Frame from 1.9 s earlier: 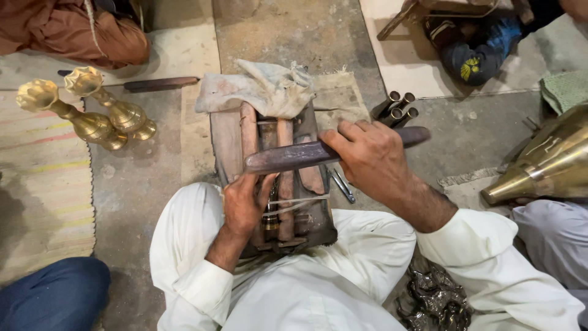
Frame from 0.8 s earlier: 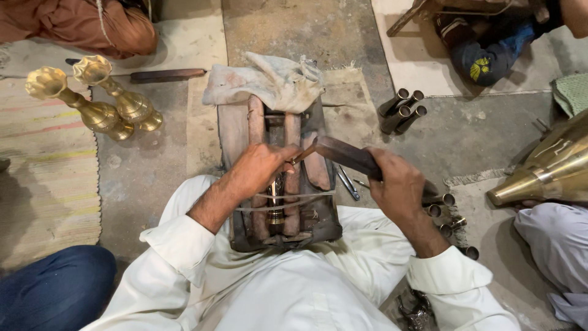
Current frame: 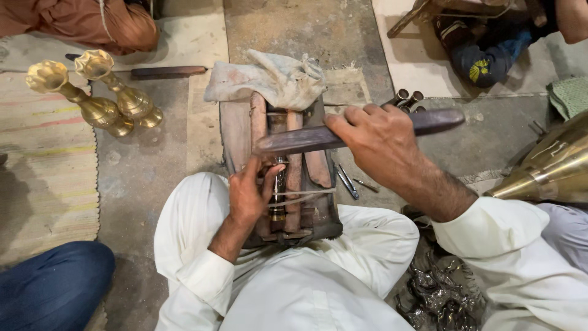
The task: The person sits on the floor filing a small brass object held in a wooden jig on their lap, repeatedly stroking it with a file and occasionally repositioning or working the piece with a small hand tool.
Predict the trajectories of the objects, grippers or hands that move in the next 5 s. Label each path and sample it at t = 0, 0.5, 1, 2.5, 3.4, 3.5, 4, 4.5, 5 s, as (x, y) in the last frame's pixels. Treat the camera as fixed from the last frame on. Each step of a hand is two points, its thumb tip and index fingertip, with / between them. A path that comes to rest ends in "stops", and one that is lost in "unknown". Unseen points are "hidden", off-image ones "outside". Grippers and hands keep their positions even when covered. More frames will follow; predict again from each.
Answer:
long dark wooden striking stick: (360, 131) (341, 139) (342, 151) (371, 142) (330, 124) (340, 124) (331, 127) (316, 131) (345, 184)
small engraving chisel with red band: (268, 162) hidden hidden (281, 162) (262, 167) (262, 169) (260, 178) (259, 182) (225, 177)
left hand: (280, 166)/(267, 162) (277, 170)/(265, 172) (279, 179)/(274, 172) (279, 167)/(278, 151) (273, 168)/(260, 166) (273, 168)/(259, 168) (275, 172)/(261, 173) (277, 177)/(264, 179) (238, 184)/(229, 171)
right hand: (351, 133)/(331, 117) (329, 143)/(320, 130) (340, 151)/(326, 138) (368, 147)/(358, 121) (319, 131)/(305, 116) (317, 133)/(303, 117) (312, 136)/(300, 117) (310, 135)/(293, 115) (330, 200)/(332, 182)

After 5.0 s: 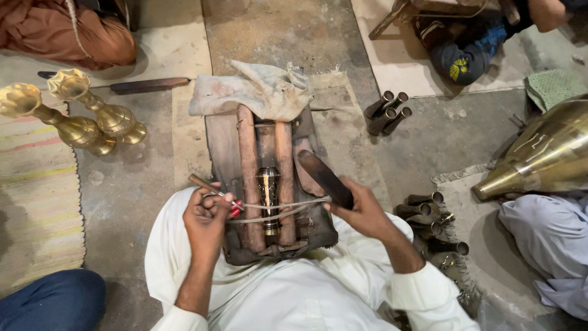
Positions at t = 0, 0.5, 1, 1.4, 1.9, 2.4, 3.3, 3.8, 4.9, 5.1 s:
long dark wooden striking stick: (338, 190) (349, 223) (342, 229) (345, 225) (349, 212) (360, 202) (362, 189) (367, 186) (319, 130) (339, 140)
small engraving chisel with red band: (216, 191) (228, 174) (234, 183) (256, 169) (292, 174) (300, 180) (288, 177) (287, 179) (256, 175) (254, 178)
left hand: (230, 197)/(220, 185) (242, 185)/(234, 169) (246, 191)/(239, 176) (263, 178)/(259, 159) (289, 183)/(295, 165) (288, 186)/(302, 173) (272, 186)/(288, 172) (271, 185)/(285, 174) (267, 180)/(256, 176) (267, 180)/(258, 178)
right hand: (325, 207)/(325, 188) (336, 221)/(331, 212) (328, 228)/(326, 220) (333, 226)/(328, 216) (334, 220)/(338, 202) (356, 210)/(366, 186) (363, 198)/(363, 170) (364, 193)/(361, 166) (315, 129)/(291, 116) (333, 146)/(310, 130)

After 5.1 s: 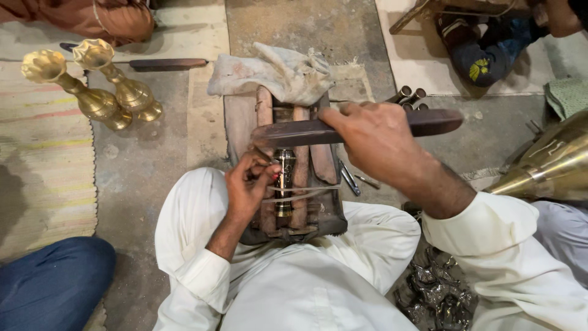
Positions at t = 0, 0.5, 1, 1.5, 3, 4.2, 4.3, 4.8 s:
long dark wooden striking stick: (356, 129) (374, 146) (379, 179) (383, 188) (321, 151) (361, 135) (355, 132) (362, 154)
small engraving chisel with red band: (266, 162) (293, 161) (304, 168) (300, 173) (271, 164) (273, 164) (275, 162) (277, 159)
left hand: (279, 165)/(270, 162) (292, 170)/(293, 151) (294, 174)/(309, 162) (280, 179)/(305, 166) (276, 173)/(272, 157) (286, 171)/(275, 161) (286, 171)/(273, 163) (280, 164)/(271, 154)
right hand: (349, 134)/(328, 116) (374, 159)/(370, 130) (381, 188)/(379, 161) (381, 194)/(382, 170) (305, 166)/(307, 152) (357, 140)/(345, 125) (353, 138)/(347, 119) (358, 166)/(354, 146)

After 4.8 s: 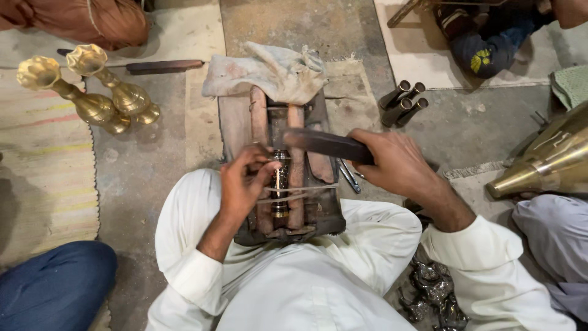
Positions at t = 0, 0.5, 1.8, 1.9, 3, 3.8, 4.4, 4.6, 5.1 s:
long dark wooden striking stick: (358, 152) (377, 160) (381, 178) (388, 177) (373, 150) (380, 161) (379, 177) (384, 179) (382, 183)
small engraving chisel with red band: (274, 159) (295, 164) (303, 166) (295, 163) (284, 160) (307, 163) (309, 171) stops
left hand: (276, 163)/(267, 154) (292, 173)/(292, 159) (294, 177)/(304, 162) (292, 176)/(298, 159) (287, 172)/(283, 156) (301, 176)/(302, 163) (301, 180)/(308, 167) stops
right hand: (355, 163)/(351, 143) (375, 168)/(370, 143) (380, 188)/(378, 166) (382, 187)/(379, 164) (372, 162)/(363, 139) (377, 176)/(376, 150) (367, 187)/(377, 177) (368, 189)/(379, 177) (370, 195)/(380, 183)

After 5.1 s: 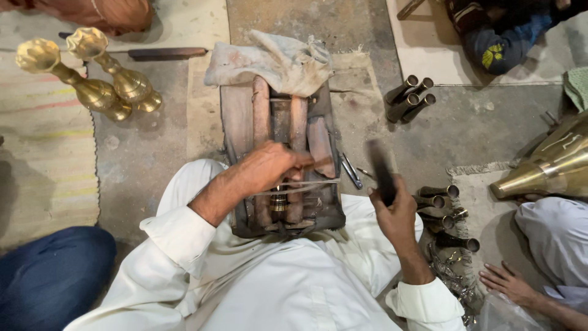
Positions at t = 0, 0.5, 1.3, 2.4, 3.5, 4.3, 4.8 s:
long dark wooden striking stick: (384, 179) (375, 165) (330, 137) (348, 153) (378, 146) (368, 156) (362, 123)
small engraving chisel with red band: (308, 166) (288, 160) (247, 156) (269, 159) (296, 166) (280, 163) (274, 163)
left hand: (299, 175)/(311, 162) (288, 169)/(287, 152) (261, 166)/(254, 155) (280, 170)/(271, 161) (291, 177)/(298, 160) (281, 172)/(280, 156) (279, 172)/(277, 161)
right hand: (371, 191)/(382, 180) (363, 169)/(374, 157) (312, 154)/(325, 142) (337, 170)/(332, 156) (383, 162)/(375, 139) (369, 168)/(367, 145) (349, 122)/(331, 110)

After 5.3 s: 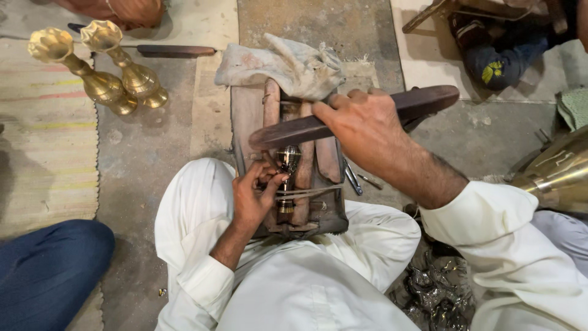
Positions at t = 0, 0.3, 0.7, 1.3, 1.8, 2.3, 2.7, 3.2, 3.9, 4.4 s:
long dark wooden striking stick: (355, 118) (347, 126) (353, 125) (390, 146) (390, 158) (369, 194) (357, 217) (360, 212) (388, 201) (383, 196)
small engraving chisel with red band: (271, 164) (269, 168) (277, 169) (297, 169) (310, 169) (255, 150) (272, 159) (312, 168) (312, 174) (307, 169)
left hand: (284, 175)/(273, 169) (283, 175)/(273, 170) (288, 175)/(275, 170) (293, 177)/(297, 163) (296, 177)/(305, 168) (267, 164)/(262, 151) (275, 172)/(271, 154) (302, 176)/(314, 160) (300, 179)/(315, 168) (298, 176)/(309, 161)
right hand: (337, 121)/(324, 108) (341, 129)/(328, 115) (355, 132)/(348, 109) (390, 157)/(390, 131) (386, 174)/(389, 154) (353, 199)/(357, 188) (348, 211)/(340, 205) (345, 219)/(348, 203) (374, 206)/(390, 191) (378, 203)/(386, 179)

